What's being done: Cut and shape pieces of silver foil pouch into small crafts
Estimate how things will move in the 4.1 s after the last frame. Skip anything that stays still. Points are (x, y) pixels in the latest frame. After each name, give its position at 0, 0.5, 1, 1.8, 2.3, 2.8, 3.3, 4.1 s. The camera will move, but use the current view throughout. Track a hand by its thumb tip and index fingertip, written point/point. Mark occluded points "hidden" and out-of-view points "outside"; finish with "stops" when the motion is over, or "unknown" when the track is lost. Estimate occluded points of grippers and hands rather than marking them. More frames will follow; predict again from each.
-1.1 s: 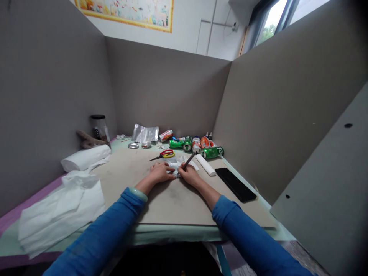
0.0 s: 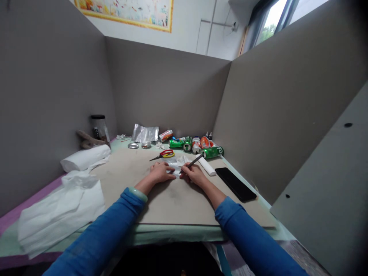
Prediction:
dark brown pen: (192, 163) (192, 164) (189, 163) (188, 163) (189, 162) (189, 162) (190, 162) (198, 169)
right hand: (182, 167)/(181, 171) (181, 167)/(181, 171) (180, 168)/(180, 173) (179, 168)/(180, 174) (180, 169)/(180, 174) (180, 169)/(180, 174) (180, 168)/(180, 173) (195, 164)/(192, 159)

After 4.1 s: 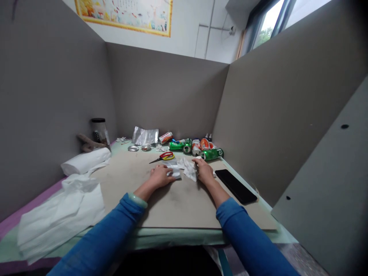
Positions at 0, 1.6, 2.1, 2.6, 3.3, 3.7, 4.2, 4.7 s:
crumpled white tissue: (188, 167) (170, 173) (171, 175) (183, 172) (174, 173) (174, 180) (184, 177) (197, 164)
left hand: (175, 178)/(173, 173) (165, 179)/(169, 168) unknown
right hand: (196, 166)/(192, 161) (175, 176)/(167, 175) (178, 179)/(170, 182) (190, 169)/(184, 171) (182, 175)/(174, 175) (184, 177)/(176, 181) (184, 172)/(182, 176) (185, 167)/(179, 168)

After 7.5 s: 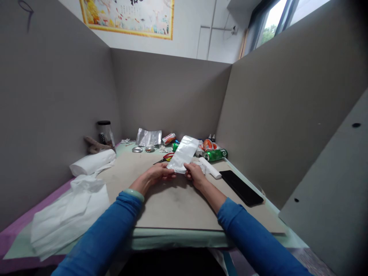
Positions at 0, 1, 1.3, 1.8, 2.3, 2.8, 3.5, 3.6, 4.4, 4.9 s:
silver foil sheet with orange printed back: (183, 155) (184, 152) (182, 154) (177, 181) (172, 192) (174, 184) (175, 165) (175, 158) (173, 163) (173, 165)
left hand: (176, 171)/(177, 169) (175, 172)/(176, 169) (174, 170)/(174, 168) (169, 171)/(171, 169) (171, 179)/(173, 177) (169, 180)/(169, 179) (170, 174)/(169, 176) (170, 172)/(169, 175) (169, 182)/(171, 177) (168, 184)/(172, 178)
right hand: (184, 164)/(187, 168) (184, 162)/(185, 167) (183, 163)/(184, 171) (182, 170)/(178, 167) (179, 178)/(173, 176) (178, 180)/(174, 178) (180, 174)/(177, 174) (179, 173)/(177, 173) (178, 177)/(179, 177) (178, 180)/(179, 179)

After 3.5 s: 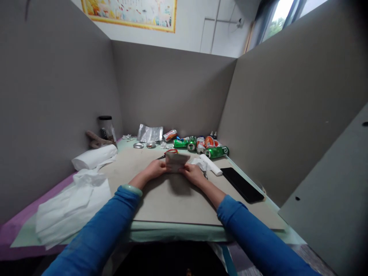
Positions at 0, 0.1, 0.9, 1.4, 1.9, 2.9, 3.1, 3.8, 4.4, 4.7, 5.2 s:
silver foil sheet with orange printed back: (176, 161) (176, 154) (174, 159) (174, 161) (174, 164) (172, 169) (174, 163) (183, 154) (185, 153) (184, 154) (176, 147)
left hand: (171, 170)/(170, 172) (171, 168)/(169, 171) (170, 177)/(172, 173) (169, 180)/(172, 174) (171, 176)/(176, 169) (166, 159)/(167, 159) (167, 156)/(168, 159) (173, 170)/(174, 168) (172, 168)/(172, 166) (172, 170)/(171, 167) (171, 164)/(167, 164)
right hand: (181, 170)/(178, 170) (180, 169)/(178, 169) (179, 173)/(179, 173) (179, 176)/(180, 175) (179, 176)/(181, 174) (180, 177)/(180, 176) (180, 174)/(179, 171) (186, 159)/(189, 163) (188, 158)/(189, 161) (188, 158)/(189, 162) (180, 166)/(179, 168)

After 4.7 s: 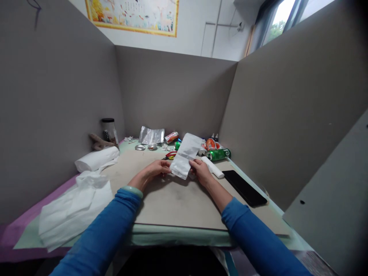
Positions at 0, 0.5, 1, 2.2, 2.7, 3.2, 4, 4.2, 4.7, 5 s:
silver foil sheet with orange printed back: (186, 156) (177, 150) (171, 153) (164, 167) (166, 163) (176, 178) (176, 185) stops
left hand: (174, 172)/(173, 169) (172, 166)/(168, 166) (173, 163)/(169, 167) (169, 155)/(170, 157) (164, 152)/(163, 149) (173, 167)/(170, 163) (177, 182)/(176, 172) (177, 183)/(176, 172) (178, 184)/(176, 172) (177, 180)/(175, 174)
right hand: (189, 161)/(191, 165) (181, 169)/(181, 170) (187, 162)/(188, 165) (183, 165)/(184, 166) (180, 169)/(181, 169) (184, 164)/(185, 170) (197, 164)/(200, 166) (203, 174)/(204, 170) (213, 156)/(210, 154) (217, 155)/(214, 147)

